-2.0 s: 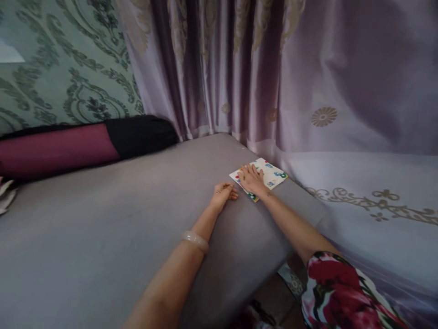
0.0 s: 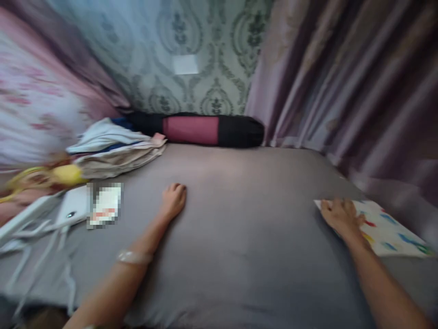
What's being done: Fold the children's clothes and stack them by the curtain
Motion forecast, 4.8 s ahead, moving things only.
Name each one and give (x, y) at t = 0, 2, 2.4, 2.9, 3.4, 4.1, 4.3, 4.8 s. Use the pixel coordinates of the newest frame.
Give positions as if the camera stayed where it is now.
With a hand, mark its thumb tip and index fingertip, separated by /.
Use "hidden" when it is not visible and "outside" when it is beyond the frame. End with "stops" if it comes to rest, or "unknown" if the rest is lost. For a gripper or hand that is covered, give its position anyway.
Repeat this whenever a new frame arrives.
white long-sleeved baby shirt with bear print: (106, 136) (113, 131) (139, 128) (191, 155) (227, 171) (243, 190) (240, 191) (238, 189)
left hand: (185, 190)/(187, 188) (105, 136)/(105, 138) (130, 118)/(130, 118) (189, 131)/(187, 133) (231, 145)/(227, 147) (219, 162)/(217, 164) (222, 164)/(219, 167) (230, 166)/(230, 171)
right hand: (326, 201)/(334, 197) (225, 192)/(227, 184) (225, 192)/(227, 184) (224, 192)/(226, 184) (231, 183)/(229, 173) (261, 176)/(258, 175) (263, 177)/(264, 177) (249, 168)/(245, 167)

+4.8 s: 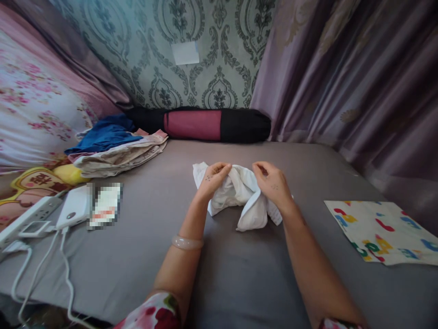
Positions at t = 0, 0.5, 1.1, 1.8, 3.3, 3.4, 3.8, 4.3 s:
white long-sleeved baby shirt with bear print: (242, 193) (242, 192) (256, 187) (237, 192) (224, 145) (222, 149) (227, 151) (224, 169)
left hand: (234, 166)/(233, 171) (237, 166)/(239, 175) (233, 172)/(232, 176) (197, 146)/(197, 151) unknown
right hand: (255, 167)/(251, 166) (252, 168)/(249, 172) (281, 161)/(279, 167) (282, 161)/(275, 163) (268, 111)/(267, 119) (270, 110)/(268, 116) (270, 107)/(266, 111) (288, 115)/(279, 115)

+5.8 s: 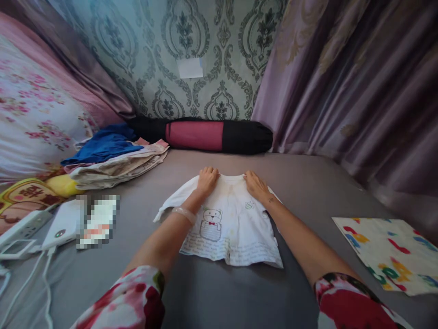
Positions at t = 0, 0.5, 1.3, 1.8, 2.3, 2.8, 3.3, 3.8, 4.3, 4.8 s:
white long-sleeved baby shirt with bear print: (230, 217) (229, 203) (227, 199) (227, 200) (227, 199) (227, 200) (226, 201) (229, 199) (229, 199) (226, 198)
left hand: (219, 175)/(217, 175) (219, 166)/(217, 166) (252, 180)/(254, 176) (257, 183)/(253, 175) (259, 183)/(253, 175) (261, 183)/(253, 174) (261, 186)/(257, 176) (235, 192)/(230, 182) (233, 194)/(227, 183) (174, 193)/(166, 188)
right hand: (245, 177)/(245, 177) (245, 169)/(243, 170) (260, 170)/(259, 176) (271, 172)/(268, 178) (285, 185)/(288, 187) (296, 190)/(301, 191) (297, 193)/(299, 190) (242, 168)/(241, 170) (243, 168)/(243, 167) (217, 170)/(212, 167)

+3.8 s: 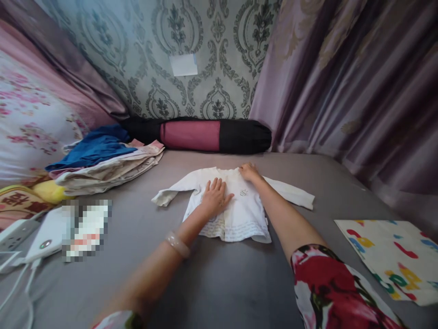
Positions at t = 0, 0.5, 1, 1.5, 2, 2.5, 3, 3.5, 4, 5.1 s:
left hand: (233, 195)/(227, 184) (231, 197)/(224, 185) (168, 197)/(160, 191) (154, 189)/(159, 184) (149, 186)/(150, 186) (157, 178)/(155, 179) (154, 179)/(147, 179) (173, 208)/(171, 214) (189, 220)/(181, 227) (215, 242)/(219, 230)
right hand: (240, 169)/(239, 171) (241, 169)/(241, 168) (213, 172)/(208, 169) (197, 175)/(198, 171) (193, 177)/(198, 171) (192, 177)/(198, 171) (192, 177)/(197, 170) (265, 201)/(261, 201) (258, 231)/(262, 222) (233, 245)/(228, 237)

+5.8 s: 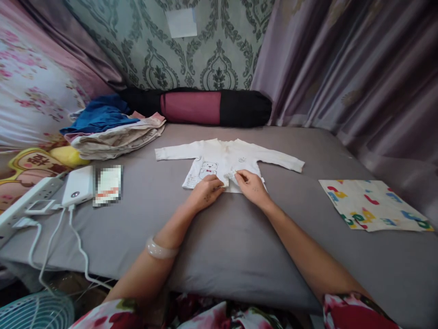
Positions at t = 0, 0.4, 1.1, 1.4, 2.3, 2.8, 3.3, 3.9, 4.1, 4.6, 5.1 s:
left hand: (225, 188)/(224, 190) (222, 183)/(225, 181) (227, 188)/(228, 179) (220, 186)/(220, 175) (190, 177)/(188, 179) (187, 176)/(187, 179) (179, 171)/(181, 170) (213, 175)/(214, 169) (225, 173)/(228, 166) (244, 167)/(249, 162) (251, 156)/(253, 152)
right hand: (236, 175)/(233, 177) (226, 194)/(224, 196) (232, 173)/(230, 162) (235, 190)/(227, 177) (204, 159)/(206, 152) (200, 161)/(207, 154) (184, 185)/(192, 173) (243, 163)/(240, 159) (249, 160)/(249, 155) (279, 153)/(277, 152) (298, 163)/(303, 161)

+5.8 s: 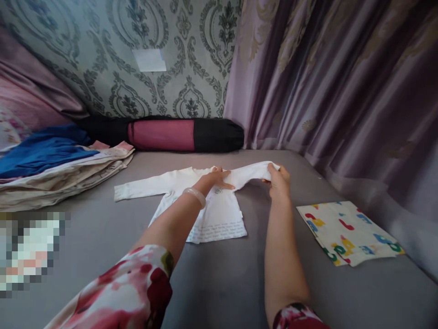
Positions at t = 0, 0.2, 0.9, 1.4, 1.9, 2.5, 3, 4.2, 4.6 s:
left hand: (234, 189)/(231, 173) (235, 191)/(233, 172) (199, 179)/(196, 176) (184, 174)/(188, 173) (184, 173)/(190, 170) (190, 177)/(194, 185) (195, 185)/(196, 185) (209, 193)/(207, 182) (210, 196)/(205, 182)
right hand: (268, 164)/(269, 163) (262, 161)/(263, 162) (244, 159)/(243, 158) (212, 167)/(210, 169) (194, 174)/(194, 180) (203, 179)/(210, 173) (216, 177)/(225, 170) (215, 166)/(215, 167) (216, 166)/(216, 166)

